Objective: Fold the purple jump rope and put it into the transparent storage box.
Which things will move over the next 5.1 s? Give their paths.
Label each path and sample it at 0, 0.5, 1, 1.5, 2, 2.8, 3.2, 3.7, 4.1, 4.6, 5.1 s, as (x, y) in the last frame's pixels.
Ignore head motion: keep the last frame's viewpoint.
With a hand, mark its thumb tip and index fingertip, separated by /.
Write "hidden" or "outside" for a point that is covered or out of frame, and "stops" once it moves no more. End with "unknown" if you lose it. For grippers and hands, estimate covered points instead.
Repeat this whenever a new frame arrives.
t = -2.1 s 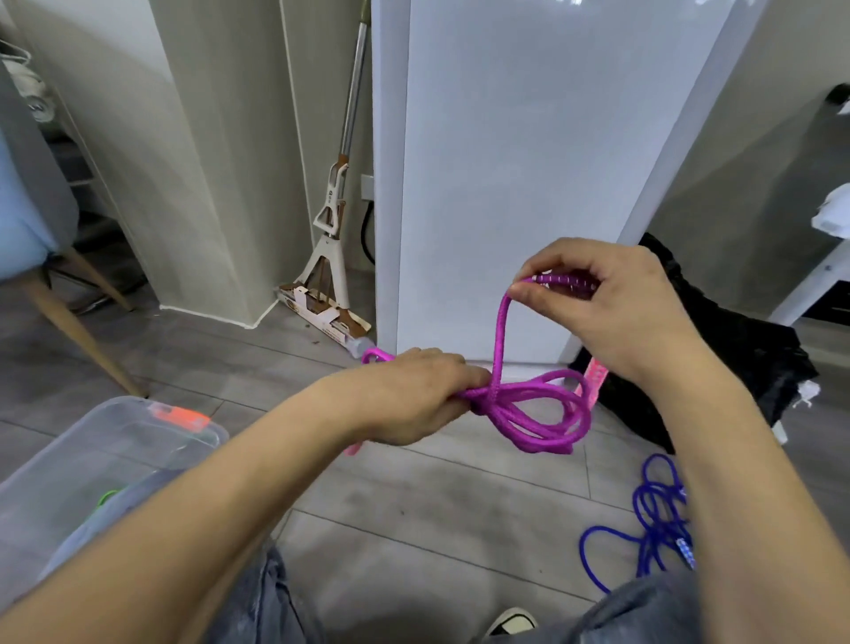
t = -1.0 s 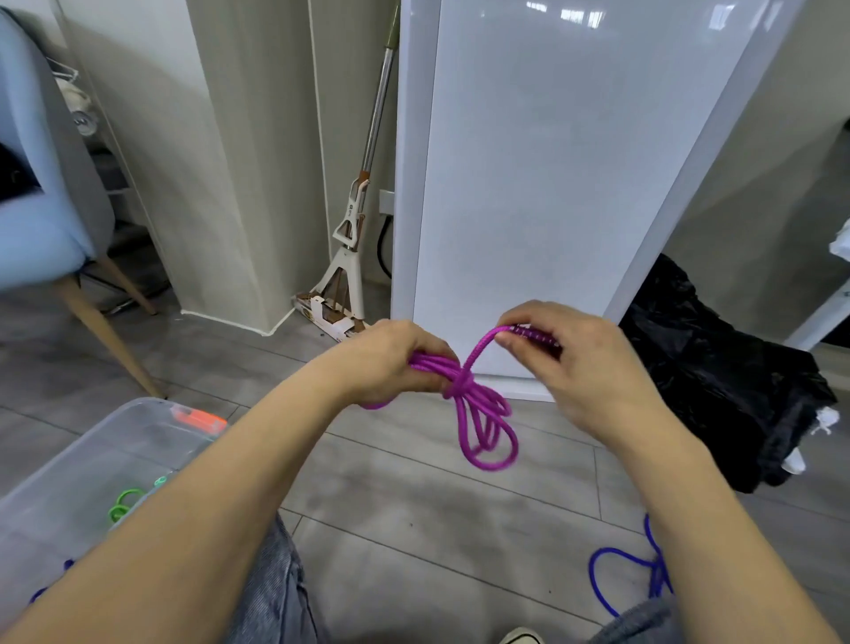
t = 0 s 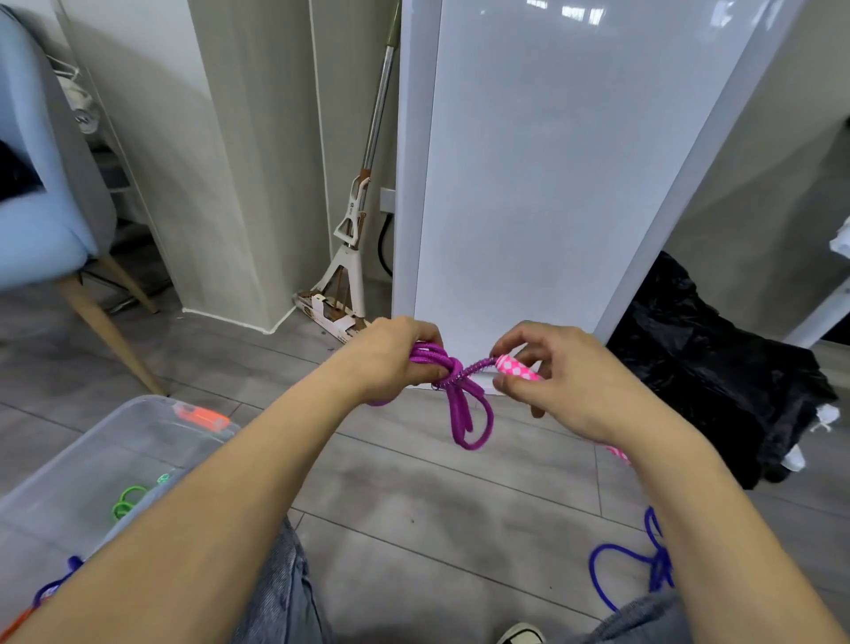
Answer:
purple jump rope with pink handles: (452, 374) (492, 326) (446, 285) (467, 277) (448, 301) (463, 281) (483, 293) (478, 289) (455, 280) (458, 298) (357, 289)
left hand: (445, 372)/(438, 364) (474, 330)/(482, 343) (452, 298)/(460, 314) (465, 286)/(477, 319) (441, 304)/(447, 330) (469, 298)/(489, 308) (481, 308)/(494, 310) (484, 309)/(498, 308) (471, 302)/(475, 304) (472, 328)/(467, 318) (381, 298)/(374, 296)
right hand: (494, 372)/(494, 355) (550, 345)/(535, 343) (493, 324)/(480, 350) (485, 314)/(475, 332) (601, 303)/(611, 296) (498, 310)/(483, 325) (503, 315)/(486, 323) (478, 331)/(474, 349) (470, 352)/(452, 366) (406, 377)/(435, 386) (457, 372)/(472, 366)

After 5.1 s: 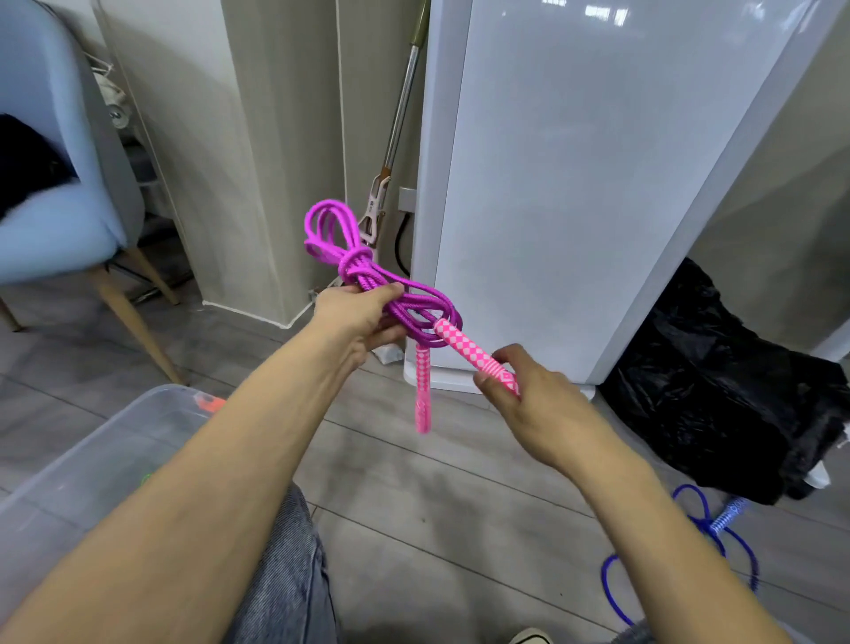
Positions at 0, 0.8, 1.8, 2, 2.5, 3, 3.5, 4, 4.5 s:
purple jump rope with pink handles: (381, 285) (458, 317) (489, 377) (478, 365) (436, 341) (449, 336) (437, 323) (440, 316) (375, 334)
left hand: (404, 295)/(397, 293) (461, 305)/(461, 314) (505, 422)/(502, 409) (474, 395)/(473, 389) (438, 349)/(432, 355) (466, 329)/(466, 351) (483, 325)/(485, 335) (479, 323)/(476, 338) (272, 397)/(275, 371)
right hand: (479, 372)/(493, 366) (492, 363)/(484, 375) (551, 344)/(545, 350) (564, 335)/(580, 346) (540, 381)/(559, 394) (509, 354)/(525, 345) (452, 377)/(479, 311) (442, 350)/(464, 332) (376, 358)/(392, 341)

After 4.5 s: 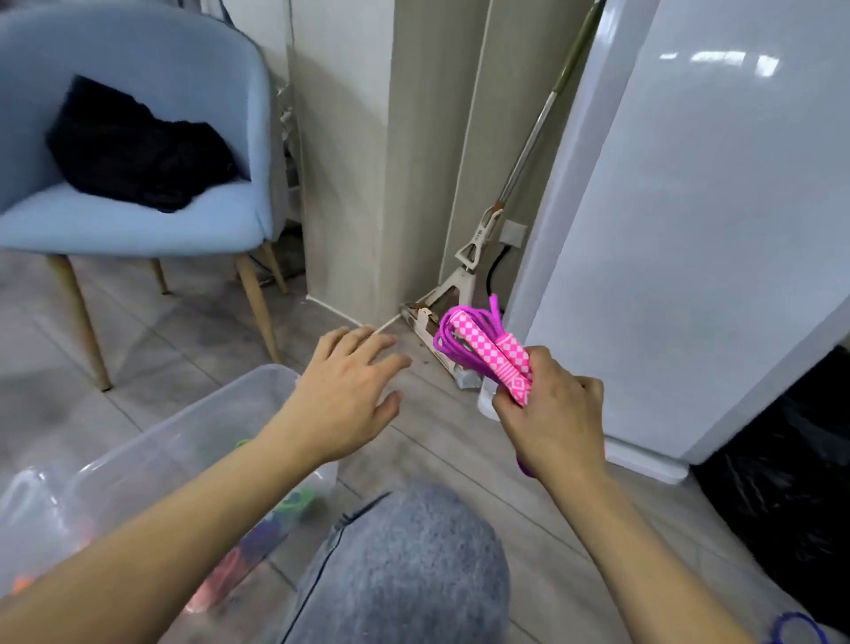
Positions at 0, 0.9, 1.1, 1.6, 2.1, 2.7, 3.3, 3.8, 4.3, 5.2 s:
purple jump rope with pink handles: (494, 361) (306, 409) (297, 433) (315, 434) (289, 468) (274, 508) (263, 534) (260, 530) (261, 529) (222, 501)
green jump rope: (286, 494) (286, 494) (286, 494) (232, 417) (200, 436) (199, 439) (207, 457) stops
left hand: (391, 401)/(393, 377) (247, 485)/(254, 470) (267, 488)/(277, 464) (288, 481)/(282, 479) (247, 508)/(245, 495) (249, 493)/(245, 476) (257, 505)/(267, 491) (264, 496)/(265, 485) (266, 501)/(277, 484) (364, 348)/(371, 322)
right hand: (491, 385)/(508, 371) (276, 399)/(288, 383) (273, 420)/(287, 394) (290, 423)/(303, 400) (274, 447)/(286, 423) (277, 490)/(282, 471) (299, 434)/(293, 408) (294, 424)/(290, 402) (298, 419)/(294, 402) (405, 341)/(406, 304)

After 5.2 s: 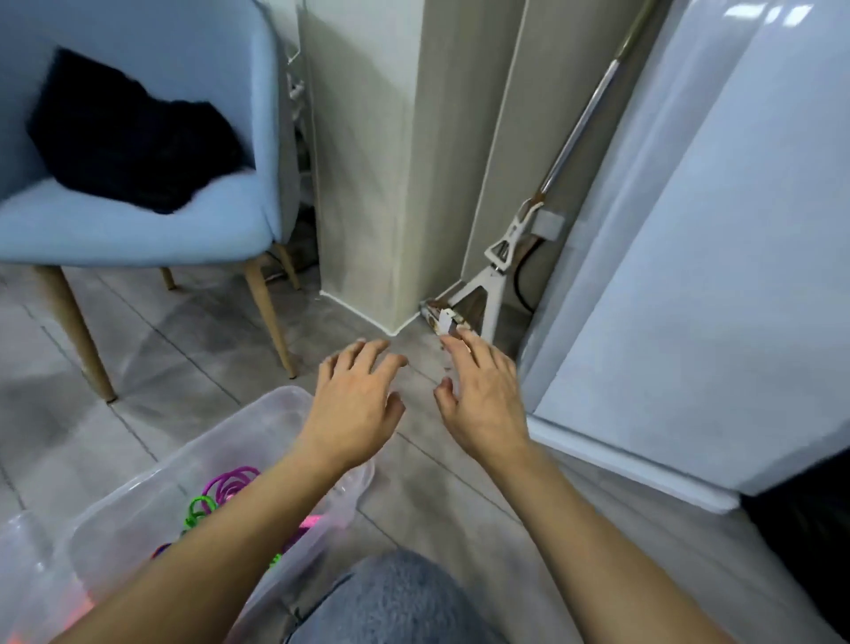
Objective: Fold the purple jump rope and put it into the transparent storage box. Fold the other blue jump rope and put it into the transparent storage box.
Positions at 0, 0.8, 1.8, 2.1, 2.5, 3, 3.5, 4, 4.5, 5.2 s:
blue jump rope with patterned handles: hidden outside outside outside outside (715, 636) (610, 603) (580, 585) (647, 612) outside
left hand: (398, 395)/(406, 360) outside outside outside (666, 637)/(666, 617) (629, 640)/(634, 624) (587, 606)/(577, 584) (545, 620)/(553, 581) (627, 585)/(639, 547) (704, 446)/(668, 442)
right hand: (448, 385)/(449, 337) outside outside outside outside/(665, 625) outside/(717, 611) (581, 610)/(574, 585) outside (716, 642)/(712, 634) outside

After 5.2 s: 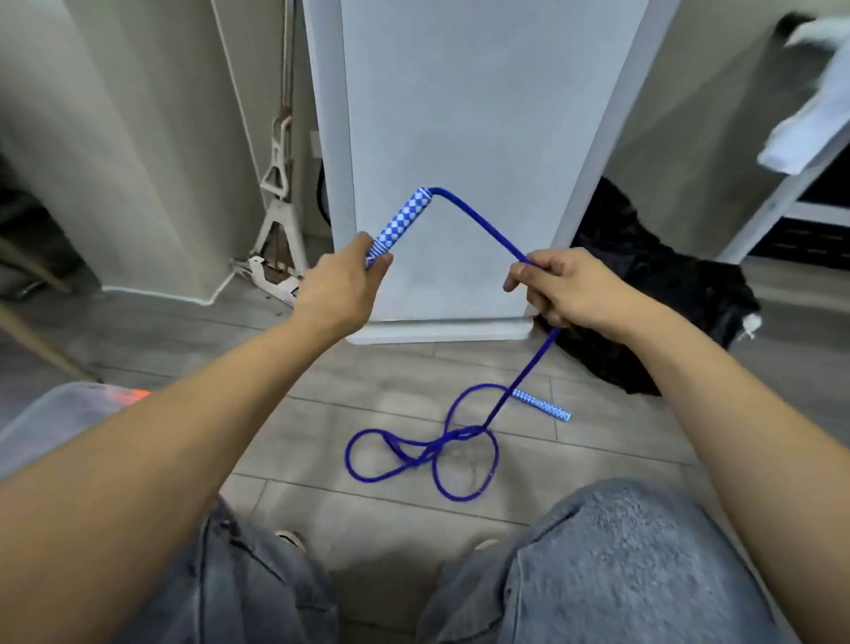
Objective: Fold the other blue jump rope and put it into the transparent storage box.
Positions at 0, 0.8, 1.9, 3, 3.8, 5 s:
blue jump rope with patterned handles: (465, 418) (456, 378) (407, 362) (394, 322) (403, 339) (383, 271)
left hand: (385, 253)/(368, 264) (379, 238)/(392, 251) (375, 235)/(396, 242) (243, 202)/(261, 198) (336, 207)/(352, 226) (314, 212)/(336, 222)
right hand: (513, 267)/(509, 291) (449, 164)/(431, 188) (400, 227)/(391, 242) (456, 270)/(461, 289) (408, 250)/(414, 276) (459, 236)/(454, 262)

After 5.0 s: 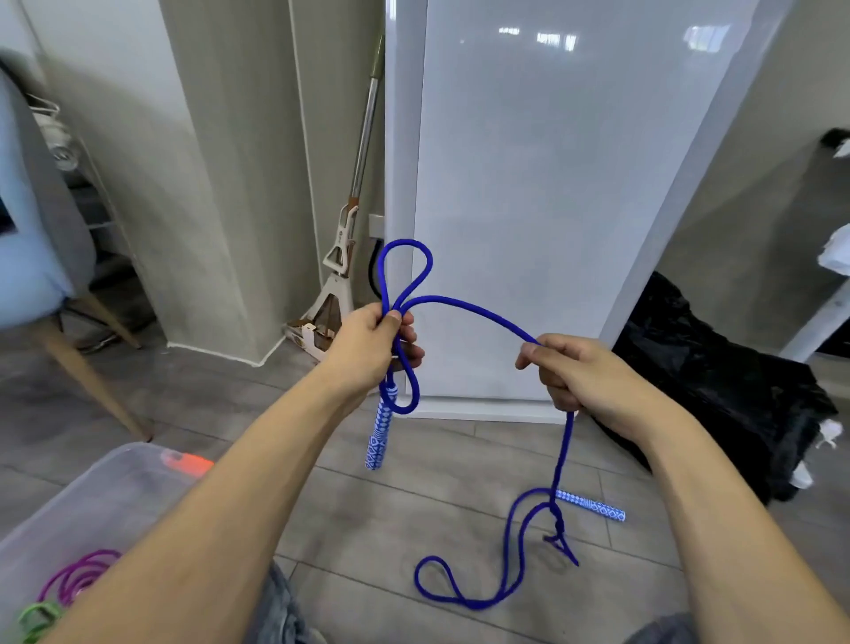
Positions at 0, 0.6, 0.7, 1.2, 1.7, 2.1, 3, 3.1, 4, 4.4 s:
blue jump rope with patterned handles: (452, 372) (445, 367) (431, 359) (444, 382) (454, 404) (456, 389) (367, 351) (371, 354) (414, 349) (374, 341)
left hand: (392, 313)/(411, 324) (395, 313)/(411, 324) (358, 300)/(377, 306) (428, 332)/(446, 341) (453, 344)/(471, 347) (456, 344)/(472, 345) (250, 292)/(271, 290) (255, 291)/(274, 291) (383, 311)/(402, 322) (337, 291)/(358, 298)
right hand: (528, 344)/(523, 369) (524, 323)/(514, 347) (522, 334)/(517, 360) (483, 329)/(480, 355) (458, 345)/(445, 362) (458, 351)/(445, 364) (526, 452)/(547, 472) (537, 445)/(560, 476) (590, 401)/(596, 389) (621, 450)/(619, 436)

